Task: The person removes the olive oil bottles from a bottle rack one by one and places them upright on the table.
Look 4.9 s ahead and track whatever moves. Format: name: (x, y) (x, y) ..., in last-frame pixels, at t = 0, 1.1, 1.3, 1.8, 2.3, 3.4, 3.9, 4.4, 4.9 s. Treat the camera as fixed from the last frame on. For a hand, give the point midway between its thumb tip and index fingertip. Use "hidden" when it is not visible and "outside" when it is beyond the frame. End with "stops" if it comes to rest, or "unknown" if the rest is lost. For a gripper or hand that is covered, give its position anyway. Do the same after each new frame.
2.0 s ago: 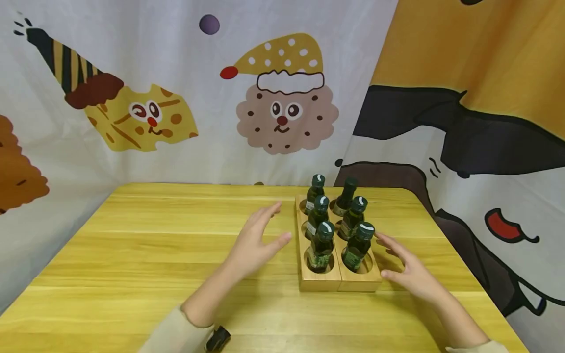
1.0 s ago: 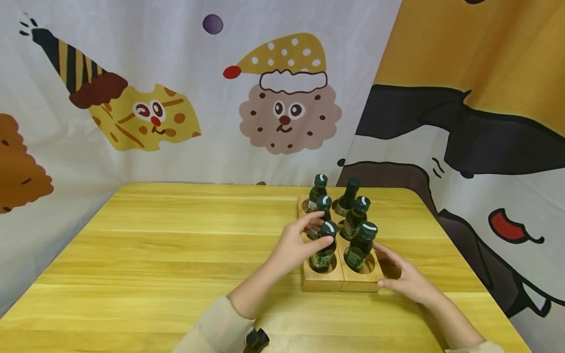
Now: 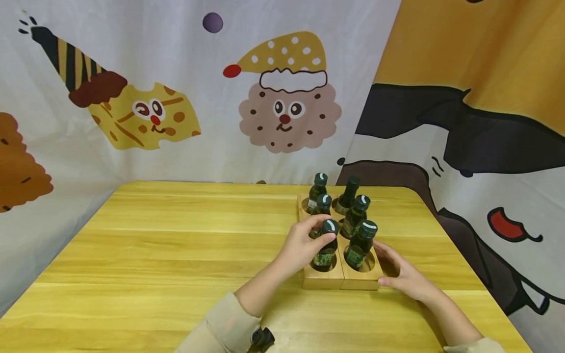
small green olive oil bottle: (326, 246) (304, 218) (296, 208) (288, 191) (286, 183) (282, 197) stops
left hand: (337, 227) (312, 192) (304, 182) (294, 164) (293, 158) (286, 176) (286, 181) (284, 176) (297, 172)

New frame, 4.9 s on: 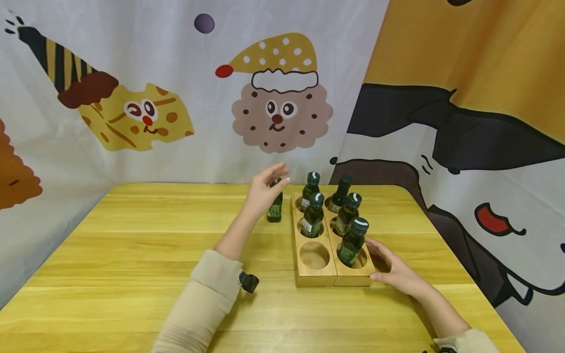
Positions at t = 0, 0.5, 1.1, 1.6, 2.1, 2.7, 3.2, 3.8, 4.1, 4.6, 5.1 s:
small green olive oil bottle: (313, 216) (313, 216) (313, 216) (313, 215) (313, 208) (298, 203) (275, 204) (257, 195) (251, 190) (250, 186) (252, 194)
left hand: (290, 171) (317, 191) (320, 199) (323, 198) (322, 187) (306, 179) (282, 179) (262, 172) (255, 166) (253, 163) (254, 173)

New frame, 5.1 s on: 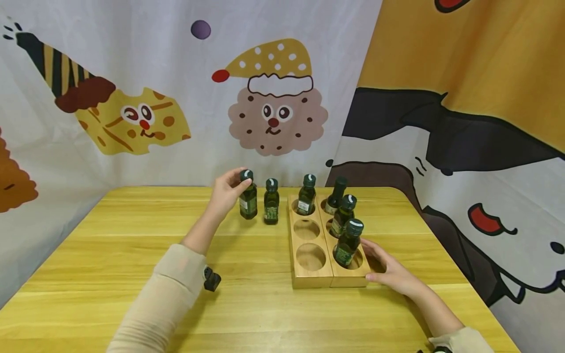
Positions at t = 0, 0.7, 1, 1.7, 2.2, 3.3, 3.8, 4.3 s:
left hand: (251, 175) (249, 182) (250, 182) (267, 162) (300, 169) (313, 175) stops

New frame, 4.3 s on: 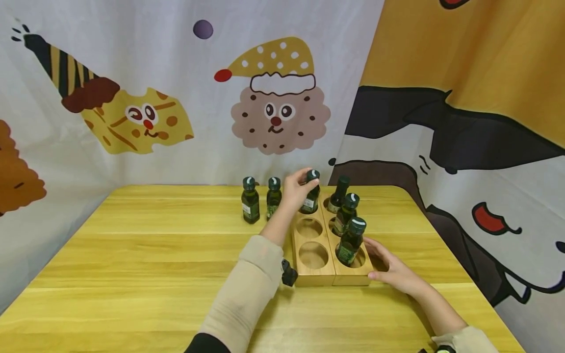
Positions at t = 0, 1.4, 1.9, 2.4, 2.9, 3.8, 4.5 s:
small green olive oil bottle: (311, 193) (294, 195) (272, 192) (246, 191) (227, 188) (216, 184) (222, 197)
left hand: (318, 174) (302, 170) (277, 168) (248, 166) (229, 163) (216, 162) (221, 176)

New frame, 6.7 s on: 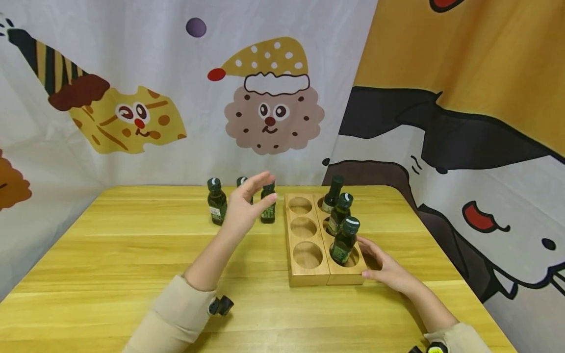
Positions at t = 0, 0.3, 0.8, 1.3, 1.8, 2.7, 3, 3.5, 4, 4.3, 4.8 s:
small green olive oil bottle: (344, 242) (344, 242) (344, 242) (345, 241) (347, 241) (347, 235) (342, 226) (318, 218) (296, 213) (284, 210) (272, 203)
left hand: (275, 184) (311, 200) (343, 217) (354, 222) (360, 222) (361, 211) (356, 204) (332, 194) (306, 189) (293, 187) (279, 178)

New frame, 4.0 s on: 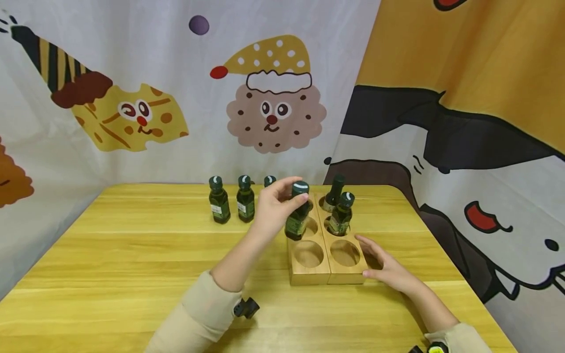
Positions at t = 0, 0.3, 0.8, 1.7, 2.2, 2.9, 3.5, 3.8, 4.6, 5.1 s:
small green olive oil bottle: (298, 212) (285, 208) (274, 202) (268, 203) (268, 213) (269, 219) stops
left hand: (308, 188) (295, 185) (281, 177) (273, 180) (274, 190) (275, 198) (276, 195) (281, 182) (339, 194) (345, 194)

